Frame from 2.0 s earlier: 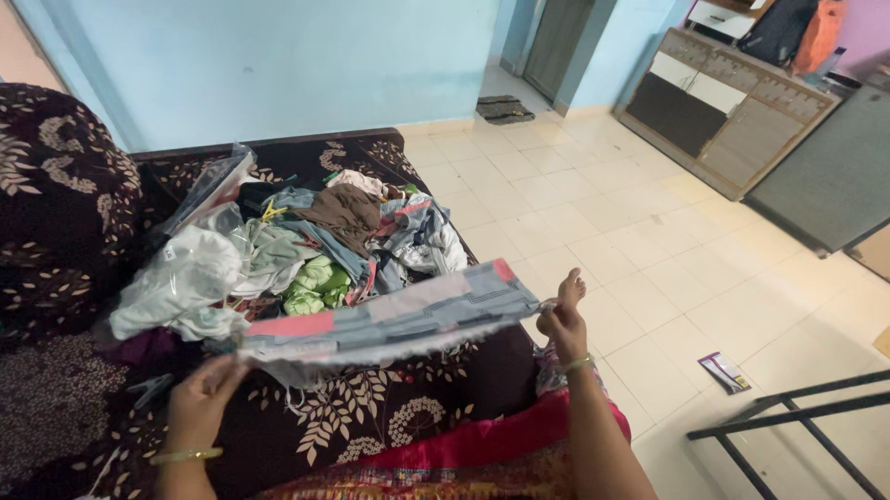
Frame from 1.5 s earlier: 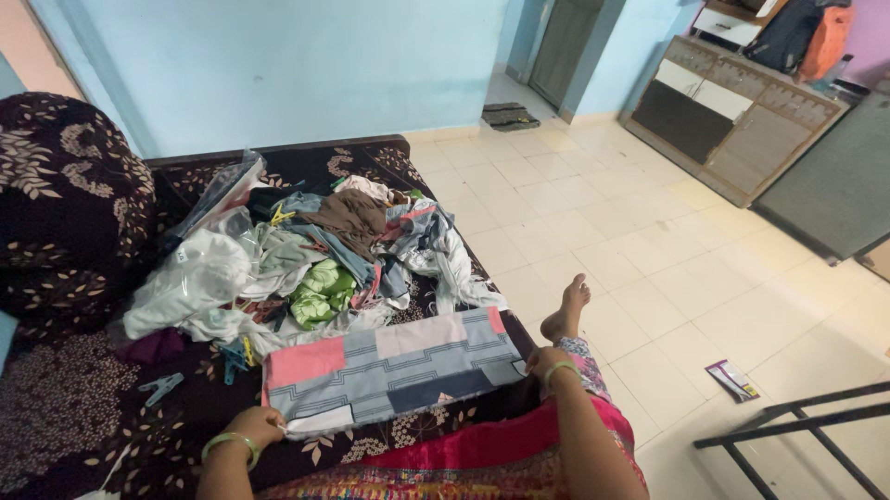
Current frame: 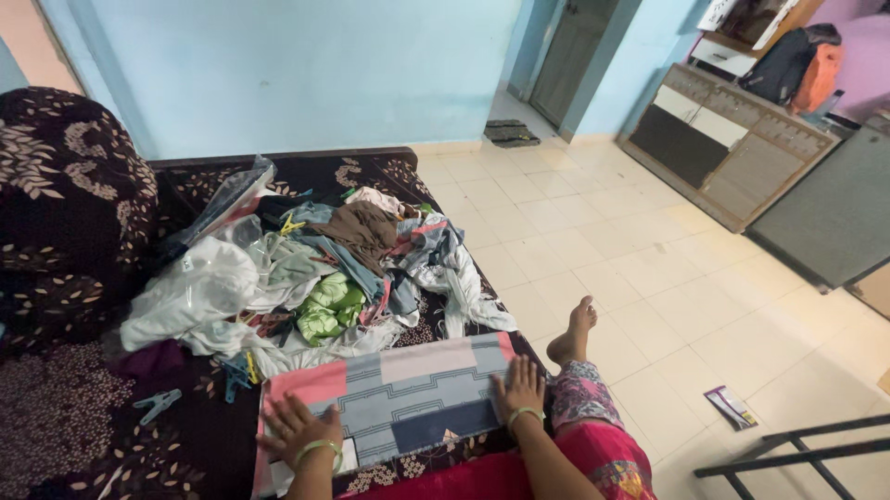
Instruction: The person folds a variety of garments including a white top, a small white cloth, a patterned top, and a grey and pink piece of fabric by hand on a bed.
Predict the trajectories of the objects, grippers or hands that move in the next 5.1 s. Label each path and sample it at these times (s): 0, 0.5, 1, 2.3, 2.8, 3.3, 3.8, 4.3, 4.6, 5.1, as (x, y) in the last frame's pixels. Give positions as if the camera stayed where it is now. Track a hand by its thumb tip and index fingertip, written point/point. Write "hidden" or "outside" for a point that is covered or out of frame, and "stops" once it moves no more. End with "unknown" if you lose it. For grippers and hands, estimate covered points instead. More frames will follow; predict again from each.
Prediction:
left hand: (333, 405)/(286, 392) (378, 437)/(352, 384) (364, 413)/(320, 377) (281, 456)/(269, 460) (305, 430)/(272, 408) (273, 447)/(267, 402) (277, 431)/(265, 401) (310, 418)/(278, 388) (335, 425)/(308, 384) (322, 410)/(281, 376)
right hand: (490, 375)/(513, 351) (373, 415)/(368, 381) (448, 363)/(460, 334) (459, 420)/(483, 392) (461, 411)/(478, 391) (443, 419)/(454, 398) (439, 424)/(451, 400) (438, 423)/(451, 398) (438, 422)/(452, 397) (436, 416)/(449, 390)

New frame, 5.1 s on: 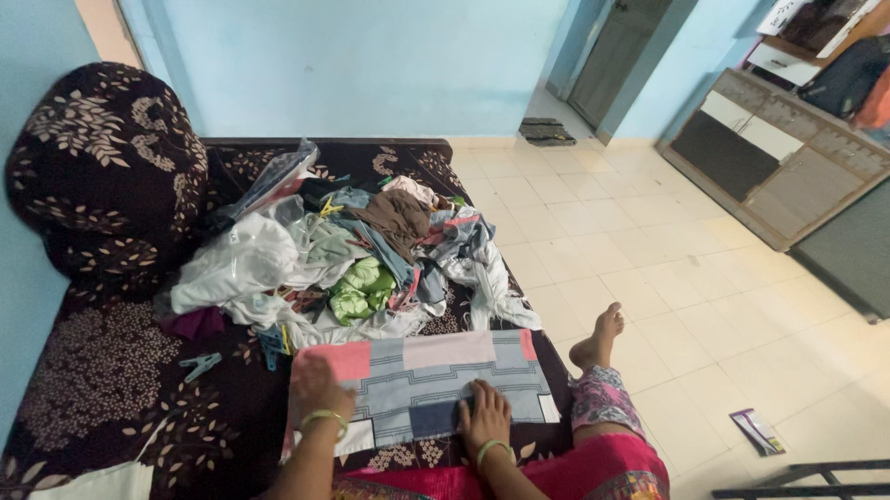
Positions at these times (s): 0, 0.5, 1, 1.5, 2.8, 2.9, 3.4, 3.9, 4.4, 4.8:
grey and pink patterned fabric: (421, 389) (418, 390) (416, 394) (418, 390) (420, 323) (422, 332) (421, 396) (423, 392) (420, 397) (422, 389)
left hand: (352, 387)/(316, 350) (364, 419)/(332, 360) (366, 419)/(331, 359) (365, 417)/(332, 359) (286, 341)/(284, 331) (294, 358)/(294, 345) (327, 404)/(324, 395) (380, 435)/(362, 386) (379, 440)/(358, 379) (373, 429)/(358, 380)
right hand: (459, 403)/(474, 381) (372, 402)/(369, 364) (492, 374)/(508, 346) (429, 402)/(437, 366) (563, 322)/(563, 306) (562, 331)/(562, 314) (541, 368)/(530, 362) (436, 403)/(439, 366) (522, 359)/(546, 345) (525, 354)/(526, 361)

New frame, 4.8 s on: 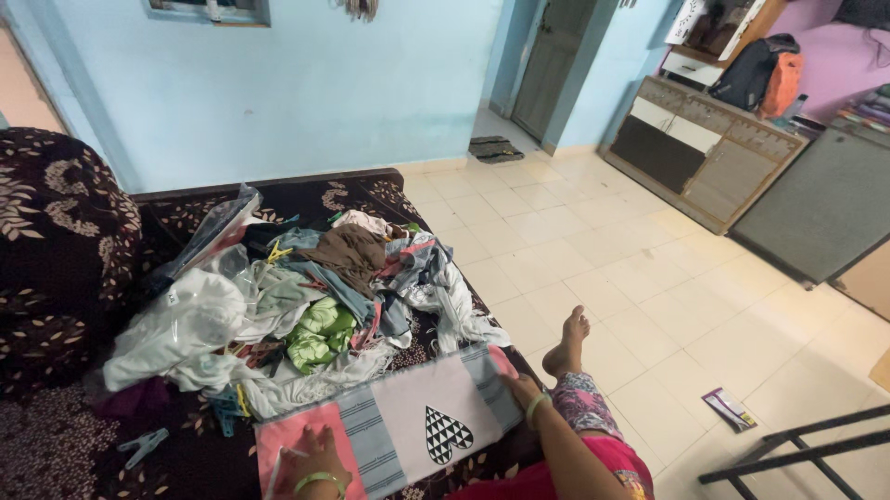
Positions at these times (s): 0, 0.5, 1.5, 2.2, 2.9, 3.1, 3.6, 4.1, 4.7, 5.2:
grey and pink patterned fabric: (392, 424) (436, 409) (384, 425) (382, 431) (383, 428) (379, 428) (376, 430) (384, 435) (395, 417) (398, 419)
left hand: (346, 476)/(324, 426) (378, 480)/(365, 423) (352, 433)/(346, 415) (338, 454)/(333, 412) (388, 475)/(371, 420) (390, 481)/(359, 417) (378, 475)/(349, 415) (336, 415)/(321, 423) (339, 456)/(351, 449) (350, 453)/(350, 446)
right hand: (490, 369)/(494, 376) (545, 341)/(526, 344) (426, 465)/(428, 432) (460, 447)/(455, 440) (433, 437)/(420, 406) (374, 447)/(372, 410) (408, 406)/(434, 376) (419, 376)/(431, 364) (474, 414)/(455, 404) (457, 393)/(456, 392)

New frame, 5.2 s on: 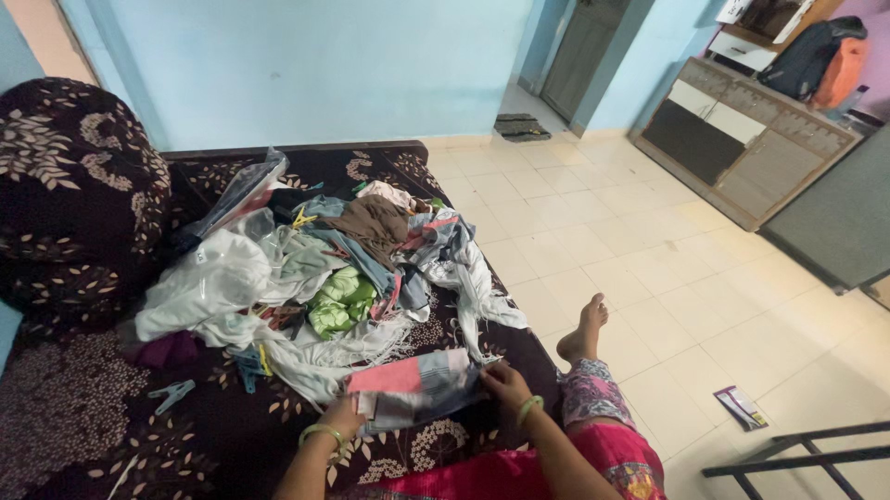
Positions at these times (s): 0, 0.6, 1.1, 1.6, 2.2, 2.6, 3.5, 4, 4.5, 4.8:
grey and pink patterned fabric: (416, 390) (412, 387) (416, 380) (416, 384) (389, 389) (381, 388) (374, 394) (383, 387) (415, 381) (416, 379)
left hand: (367, 419)/(367, 412) (360, 399)/(346, 383) (400, 427)/(391, 386) (396, 421)/(364, 381) (365, 367)/(371, 371) (370, 394)/(355, 382) (366, 412)/(362, 376) (367, 401)/(357, 370) (368, 383)/(362, 368) (384, 404)/(392, 387)
right hand: (476, 371)/(475, 370) (465, 368)/(470, 353) (399, 424)/(395, 390) (465, 384)/(483, 359) (411, 388)/(410, 373) (379, 425)/(371, 411) (371, 396)/(376, 362) (393, 407)/(421, 375) (409, 396)/(406, 391) (402, 403)/(397, 380)

